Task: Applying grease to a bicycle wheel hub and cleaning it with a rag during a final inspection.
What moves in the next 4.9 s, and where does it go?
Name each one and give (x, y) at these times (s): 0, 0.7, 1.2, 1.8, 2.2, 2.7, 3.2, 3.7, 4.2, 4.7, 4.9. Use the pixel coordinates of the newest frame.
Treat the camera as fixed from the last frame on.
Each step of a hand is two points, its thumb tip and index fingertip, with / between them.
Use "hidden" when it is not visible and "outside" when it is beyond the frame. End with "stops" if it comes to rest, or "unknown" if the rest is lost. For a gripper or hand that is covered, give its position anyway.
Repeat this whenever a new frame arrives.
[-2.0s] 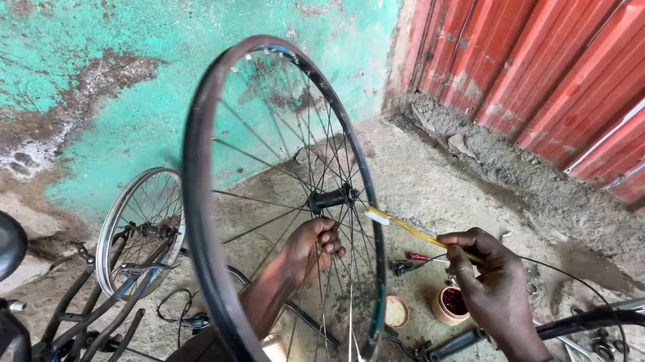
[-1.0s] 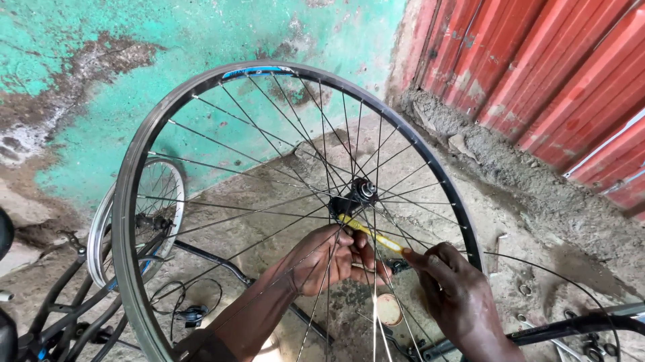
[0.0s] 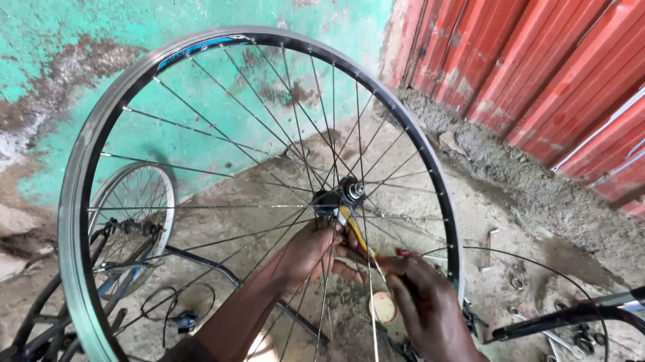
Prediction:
black bicycle wheel with blue sticker: (339, 197) (344, 195) (355, 203) (368, 199) (347, 200) (341, 206) (350, 210) (381, 224) (381, 226) stops
yellow toothbrush: (361, 239) (369, 245) (373, 247) (368, 250) (398, 252) (435, 241) (439, 232) (402, 240) (404, 242) (410, 233) (421, 237)
left hand: (341, 221)/(357, 235) (334, 220)/(358, 238) (357, 231)/(373, 248) (369, 227)/(404, 237) (360, 241)/(360, 240) (353, 247)/(368, 251) (355, 251)/(367, 259) (382, 267)/(397, 278) (379, 288)/(398, 288) (371, 259)/(392, 289) (372, 266)/(389, 286)
right hand: (394, 283)/(382, 268) (398, 278)/(386, 265) (396, 270)/(384, 264) (393, 276)/(383, 267) (430, 277)/(418, 267) (467, 267)/(456, 253) (470, 246)/(459, 236) (440, 245)/(431, 240) (446, 245)/(436, 241) (433, 240)/(423, 234) (452, 245)/(441, 240)

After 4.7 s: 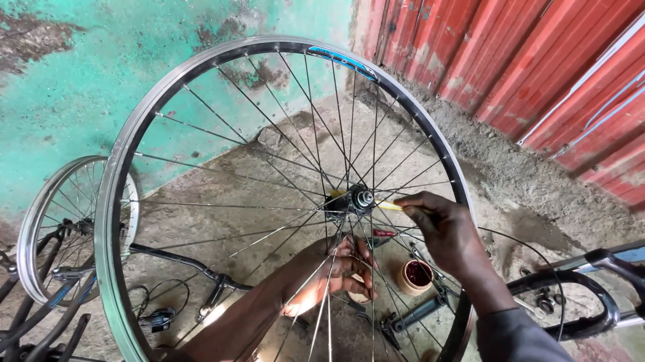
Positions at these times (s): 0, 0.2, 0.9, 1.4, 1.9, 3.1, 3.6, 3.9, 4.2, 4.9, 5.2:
black bicycle wheel with blue sticker: (350, 202) (350, 203) (345, 195) (334, 183) (315, 175) (334, 202) (379, 235) (377, 231) (377, 243) (339, 194) (340, 195)
yellow toothbrush: (383, 205) (394, 209) (398, 205) (421, 191) (375, 206) (420, 189) (389, 216) (390, 214) (388, 226) (430, 209) (390, 215)
left hand: (344, 233)/(366, 262) (346, 241)/(364, 259) (344, 262)/(363, 247) (337, 249)/(355, 233) (339, 224)/(348, 216) (324, 255)/(344, 250) (352, 279)/(370, 269) (348, 277)/(367, 262) (355, 253)/(358, 262) (329, 240)/(343, 238) (331, 252)/(348, 240)
right hand: (406, 211)/(396, 206) (424, 215)/(414, 210) (425, 211)/(414, 208) (456, 206)/(447, 195) (410, 226)/(400, 213) (454, 204)/(448, 194) (418, 212)/(410, 212) (425, 212)/(416, 212) (420, 222)/(409, 219) (456, 213)/(454, 214) (417, 220)/(414, 219)

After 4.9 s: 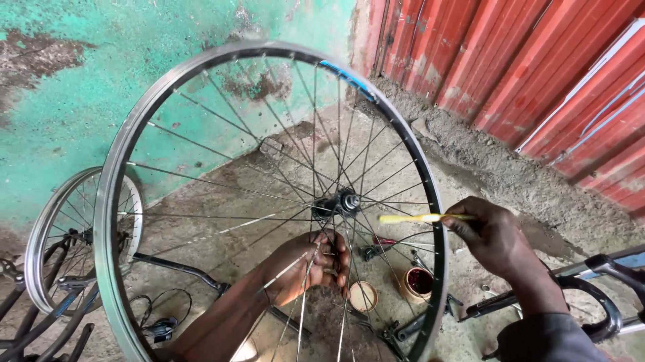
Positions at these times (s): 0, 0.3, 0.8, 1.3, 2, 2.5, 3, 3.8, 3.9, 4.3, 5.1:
black bicycle wheel with blue sticker: (336, 206) (336, 207) (344, 213) (329, 205) (305, 199) (310, 204) (327, 213) (322, 206) (318, 205) (319, 215) (335, 235)
yellow toothbrush: (425, 218) (387, 225) (378, 226) (409, 223) (543, 150) (391, 219) (373, 231) (365, 227) (362, 234) (396, 217) (379, 241)
left hand: (326, 252)/(340, 249) (329, 264)/(345, 252) (336, 266)/(353, 260) (328, 249)/(338, 250) (286, 230)/(281, 208) (289, 231)/(284, 204) (304, 231)/(302, 216) (293, 232)/(298, 206) (289, 233)/(294, 205) (289, 239)/(297, 215) (306, 252)/(315, 228)
right hand: (451, 222)/(449, 222) (413, 230)/(410, 228) (403, 233)/(405, 239) (437, 231)/(433, 236) (563, 184)/(561, 184) (418, 225)/(412, 217) (395, 240)/(383, 238) (390, 245)/(382, 236) (390, 248)/(381, 242) (432, 227)/(421, 220) (402, 241)/(396, 238)

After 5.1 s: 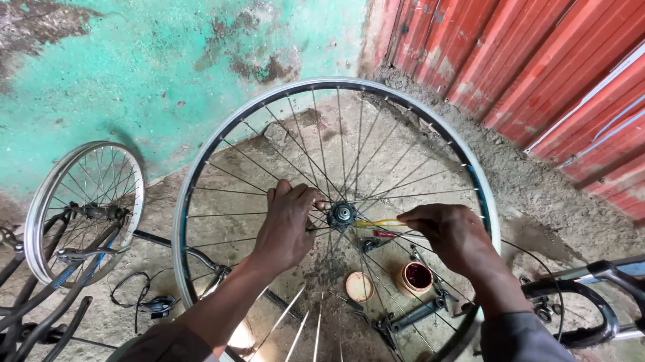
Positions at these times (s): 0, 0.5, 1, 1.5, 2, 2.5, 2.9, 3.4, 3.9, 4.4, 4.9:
black bicycle wheel with blue sticker: (341, 215) (335, 213) (324, 198) (334, 203) (335, 204) (320, 200) (342, 236) (362, 234) (348, 226) (308, 201) (321, 206)
yellow toothbrush: (384, 223) (389, 221) (376, 227) (366, 233) (364, 232) (407, 228) (382, 206) (418, 173) (401, 185) (395, 179) (394, 221)
left hand: (310, 231)/(321, 207) (305, 231)/(315, 208) (286, 217)/(296, 191) (294, 227)/(307, 202) (296, 231)/(310, 204) (287, 221)/(299, 199) (307, 238)/(326, 223) (339, 228)/(340, 214) (363, 254)/(338, 254) (305, 227)/(295, 217) (309, 223)/(304, 214)
right hand: (408, 225)/(402, 221) (419, 221)/(409, 216) (405, 235)/(393, 228) (396, 250)/(382, 238) (390, 244)/(378, 233) (436, 239)/(428, 243) (404, 219)/(405, 215) (416, 197)/(414, 214) (398, 210)/(391, 223) (413, 207)/(407, 209) (419, 234)/(411, 224)

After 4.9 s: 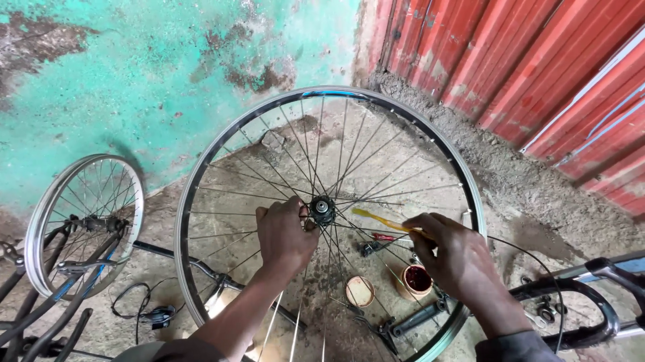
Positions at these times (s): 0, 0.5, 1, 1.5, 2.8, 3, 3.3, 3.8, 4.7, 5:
black bicycle wheel with blue sticker: (321, 210) (304, 192) (322, 202) (313, 199) (316, 202) (330, 214) (355, 230) (345, 217) (350, 219) (354, 219)
yellow toothbrush: (393, 225) (375, 235) (345, 222) (340, 224) (399, 203) (388, 212) (369, 216) (392, 217) (388, 221) (385, 222)
left hand: (309, 227)/(305, 218) (302, 199)/(288, 200) (323, 215)/(306, 213) (316, 212)/(299, 214) (301, 217)/(297, 205) (309, 215)/(312, 219) (334, 236)/(336, 229) (320, 222)/(325, 219) (334, 214)/(331, 221) (337, 223)/(336, 219)
right hand: (417, 237)/(410, 228) (402, 256)/(396, 238) (362, 241)/(353, 226) (366, 259)/(352, 240) (431, 225)/(422, 212) (418, 230)/(407, 221) (411, 234)/(388, 223) (444, 231)/(424, 226) (430, 228)/(409, 223) (424, 231)/(405, 226)

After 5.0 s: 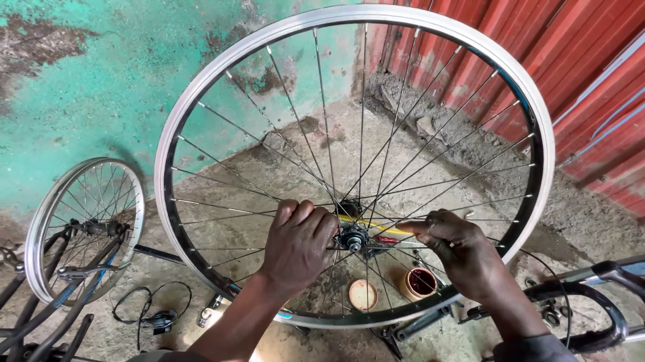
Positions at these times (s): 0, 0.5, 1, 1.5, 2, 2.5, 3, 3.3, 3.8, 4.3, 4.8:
black bicycle wheel with blue sticker: (352, 226) (338, 216) (296, 192) (296, 193) (318, 199) (322, 197) (339, 211) (333, 213) (337, 213) (303, 198) (303, 209)
yellow toothbrush: (383, 228) (395, 213) (357, 242) (443, 213) (360, 215) (346, 211) (358, 218) (360, 226) (356, 219) (425, 227) (420, 180)
left hand: (335, 232)/(334, 228) (314, 218)/(318, 219) (292, 214)/(284, 209) (298, 217)/(291, 212) (324, 229)/(318, 223) (330, 227)/(323, 225) (343, 231)/(336, 235) (339, 231)/(331, 240) (329, 223)/(330, 224) (308, 209)/(306, 213) (338, 234)/(318, 234)
right hand: (422, 237)/(403, 232) (432, 228)/(417, 218) (402, 264)/(391, 247) (441, 233)/(438, 213) (391, 240)/(379, 222) (376, 244)/(360, 226) (410, 241)/(381, 221) (404, 250)/(375, 229) (395, 231)/(372, 222) (468, 247)/(449, 228) (464, 209)/(451, 193)

